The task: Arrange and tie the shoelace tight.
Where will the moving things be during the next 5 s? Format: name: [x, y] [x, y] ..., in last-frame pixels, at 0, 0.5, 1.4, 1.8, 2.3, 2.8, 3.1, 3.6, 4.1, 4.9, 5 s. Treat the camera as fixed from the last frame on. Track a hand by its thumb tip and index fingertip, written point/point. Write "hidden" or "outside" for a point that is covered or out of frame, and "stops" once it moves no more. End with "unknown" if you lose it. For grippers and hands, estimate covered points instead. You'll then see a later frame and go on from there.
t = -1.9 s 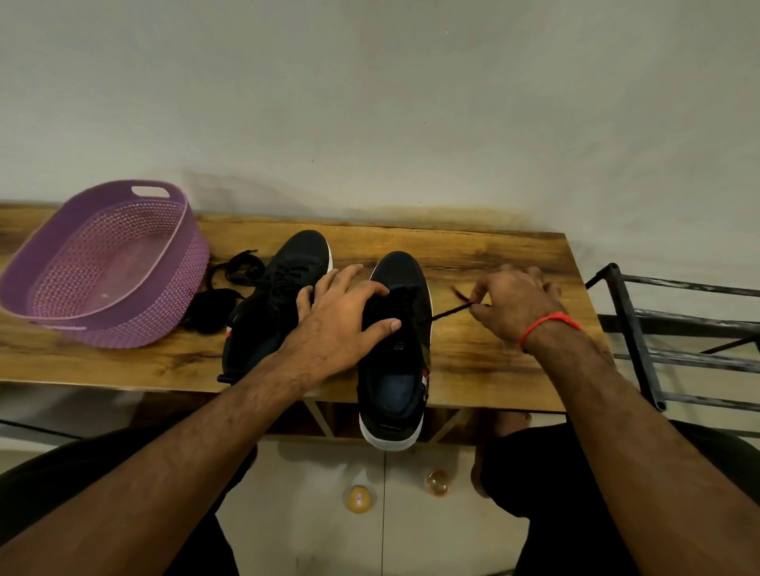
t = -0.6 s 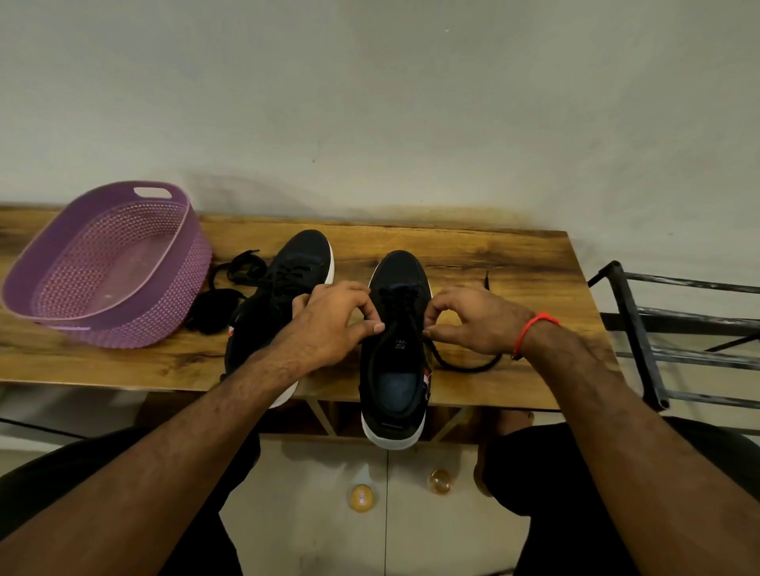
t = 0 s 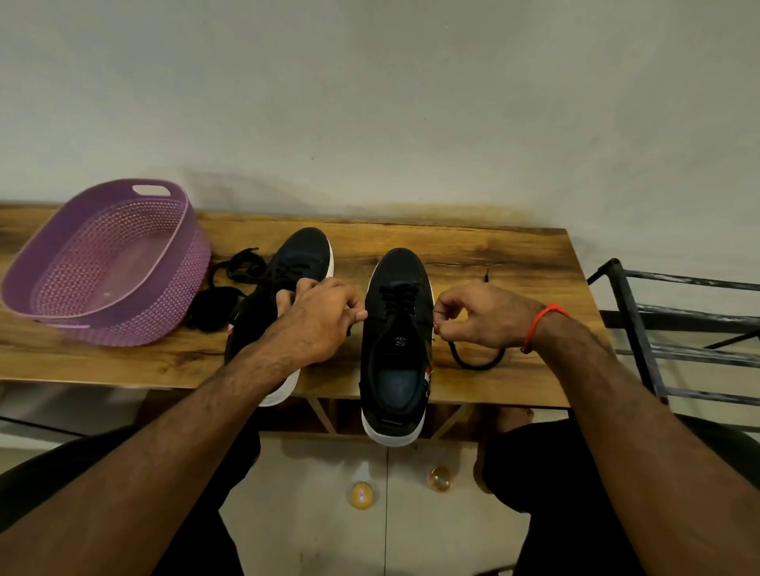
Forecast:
black shoelace: [406, 318] [402, 308] [396, 280] [396, 284] [399, 293] [402, 289] [402, 292] [386, 287] [387, 284] [395, 294] [395, 294]
left hand: [366, 306]/[359, 317] [323, 242]/[332, 238] [393, 260]/[404, 252] [380, 281]/[359, 296] [399, 308]/[402, 292] [406, 301]/[405, 287] [403, 301]/[396, 294] [341, 251]/[342, 243] [312, 223]/[320, 212] [381, 299]/[380, 325] [370, 288]/[375, 305]
right hand: [435, 329]/[439, 331] [477, 244]/[471, 234] [389, 299]/[376, 288] [407, 276]/[398, 285] [408, 282]/[399, 286] [405, 287]/[405, 280] [410, 280]/[411, 279] [412, 276]/[408, 283] [421, 268]/[413, 280] stops

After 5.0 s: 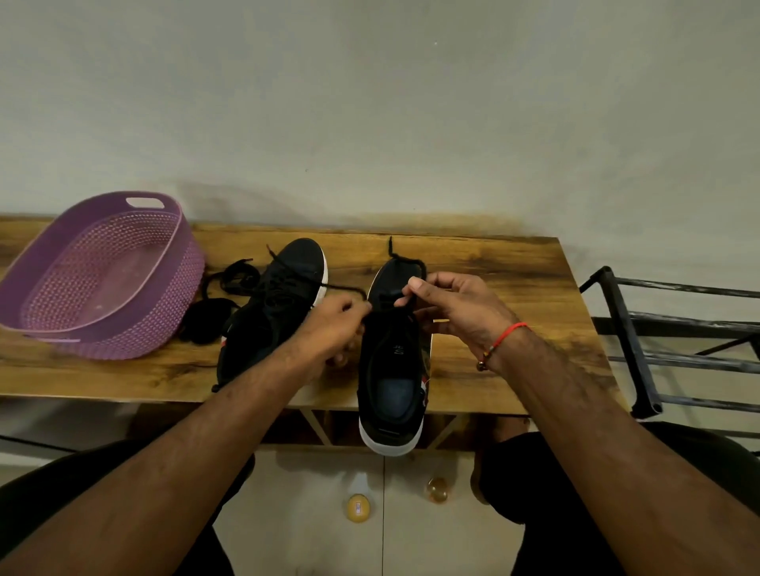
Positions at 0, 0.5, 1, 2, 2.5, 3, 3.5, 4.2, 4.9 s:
left hand: [364, 299]/[370, 316] [339, 278]/[343, 304] [375, 299]/[379, 313] [363, 283]/[350, 272] [396, 276]/[398, 266] [375, 307]/[383, 306] [396, 320]/[387, 310] [388, 320]/[385, 306] [394, 327]/[382, 315]
right hand: [412, 281]/[405, 293] [441, 292]/[447, 322] [409, 300]/[409, 316] [424, 287]/[421, 284] [389, 306]/[381, 313] [396, 304]/[388, 297] [392, 306]/[387, 297] [404, 288]/[404, 294] [405, 287]/[408, 290]

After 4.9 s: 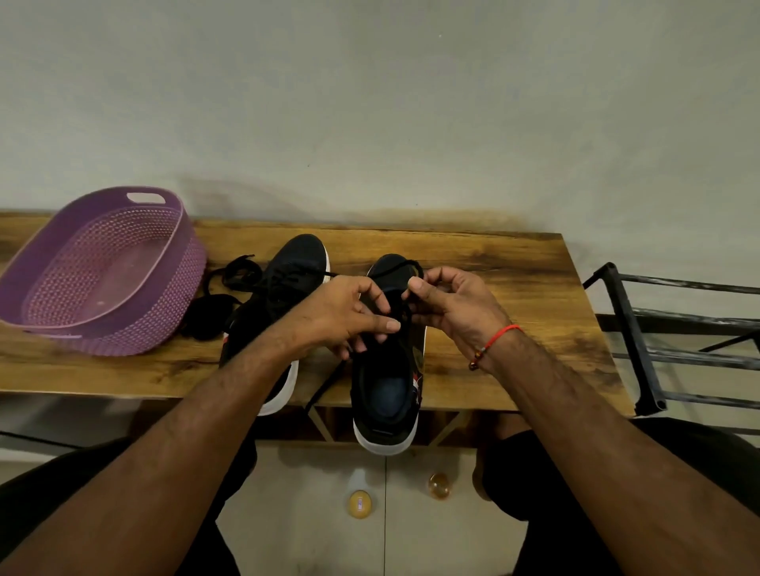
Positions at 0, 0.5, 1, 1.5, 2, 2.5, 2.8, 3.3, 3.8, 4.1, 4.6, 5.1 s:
black shoelace: [395, 302] [397, 299] [395, 303] [393, 299] [393, 310] [443, 320] [428, 347] [397, 319] [399, 322] [397, 321] stops
left hand: [398, 324]/[386, 312] [395, 309]/[399, 312] [384, 318]/[391, 307] [369, 297]/[368, 291] [352, 303]/[353, 297] [375, 312]/[369, 303] [385, 330]/[377, 328] [364, 313]/[361, 309] [386, 321]/[379, 320] [387, 320]/[380, 320] [388, 321]/[379, 321] [379, 318]/[375, 321]
right hand: [409, 284]/[412, 286] [407, 281]/[410, 285] [411, 280]/[411, 287] [422, 281]/[424, 293] [439, 295]/[438, 307] [533, 220]/[514, 239] [467, 237]/[459, 270] [410, 297]/[404, 290] [410, 307]/[402, 309] [399, 312]/[394, 311] [399, 310]/[393, 314] [394, 312]/[391, 299]

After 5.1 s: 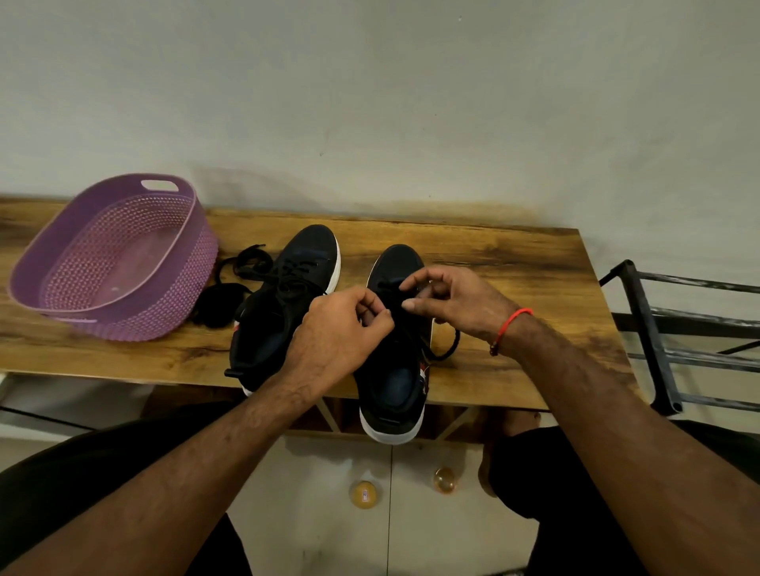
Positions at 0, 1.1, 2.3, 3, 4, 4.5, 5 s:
left hand: [389, 309]/[385, 313] [356, 317]/[371, 311] [393, 314]/[394, 302] [399, 316]/[396, 290] [378, 307]/[385, 299] [382, 309]/[387, 298] [390, 317]/[389, 296]
right hand: [404, 304]/[401, 291] [409, 301]/[406, 304] [403, 310]/[402, 309] [404, 301]/[404, 306] [433, 282]/[431, 283] [425, 296]/[406, 293] [414, 310]/[411, 307]

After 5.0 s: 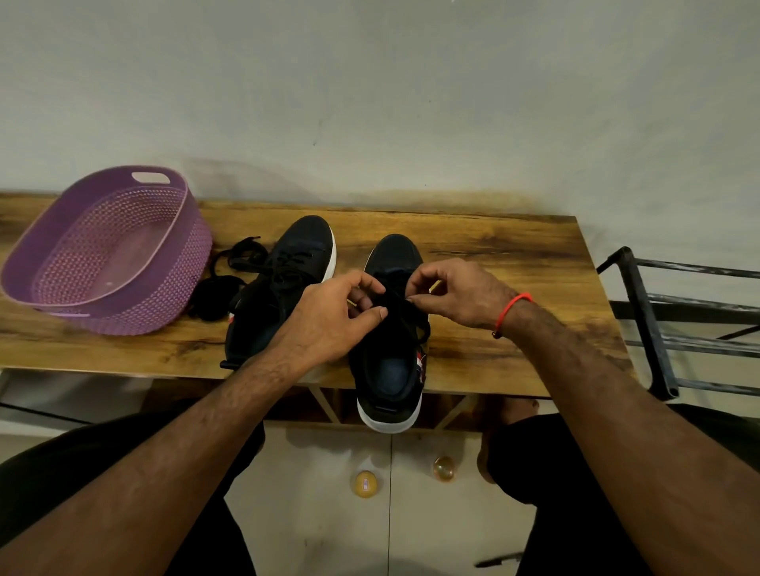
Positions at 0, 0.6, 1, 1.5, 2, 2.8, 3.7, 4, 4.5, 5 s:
black shoelace: [398, 299] [394, 298] [391, 296] [376, 299] [365, 293] [391, 295] [393, 297] [395, 299] [393, 301] [399, 294]
left hand: [386, 306]/[385, 286] [372, 317]/[380, 280] [351, 288]/[348, 299] [351, 290]/[355, 291] [315, 223]/[319, 214] [383, 296]/[385, 292] [390, 303]/[389, 298] [392, 303]/[392, 295] [389, 305]/[384, 296] [383, 301]/[383, 266]
right hand: [410, 300]/[407, 297] [409, 297]/[412, 294] [420, 289]/[421, 288] [384, 302]/[391, 283] [392, 289]/[395, 281] [400, 291]/[402, 293] [401, 295]/[398, 293] [399, 301]/[398, 301] [400, 303]/[398, 302] [417, 287]/[417, 289]

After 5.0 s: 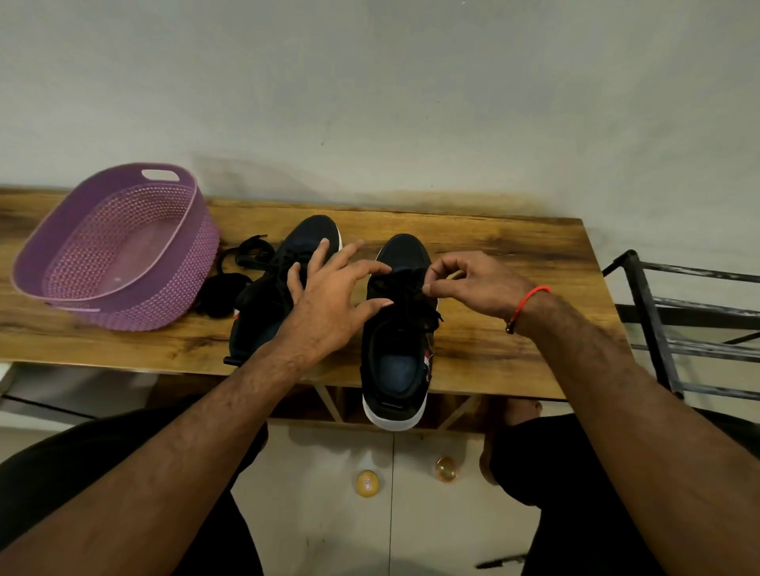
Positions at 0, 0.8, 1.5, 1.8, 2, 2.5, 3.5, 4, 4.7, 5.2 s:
black sneaker with white sole: [398, 333] [398, 333] [398, 333] [398, 333] [398, 333] [402, 332] [407, 327] [435, 283] [434, 277] [415, 274]
black sneaker with white sole: [280, 295] [280, 295] [280, 295] [280, 295] [280, 295] [280, 295] [323, 304] [371, 282] stops
black shoelace: [405, 293] [403, 295] [405, 293] [404, 293] [405, 294] [407, 297] [435, 245] stops
left hand: [390, 300]/[390, 265] [387, 299]/[394, 290] [388, 296]/[387, 290] [383, 293]/[382, 287] [379, 299]/[382, 291] [379, 307]/[383, 296] [289, 313]/[302, 272] [356, 284]/[352, 245] [344, 260]/[325, 222] [118, 277]/[130, 252]
right hand: [423, 287]/[424, 289] [398, 317]/[416, 314] [420, 309]/[425, 307] [423, 310]/[425, 310] [426, 310]/[427, 308] [429, 318]/[431, 312] [426, 333]/[419, 268] [455, 284]/[452, 237] [435, 264]/[446, 209] [278, 244]/[275, 221]

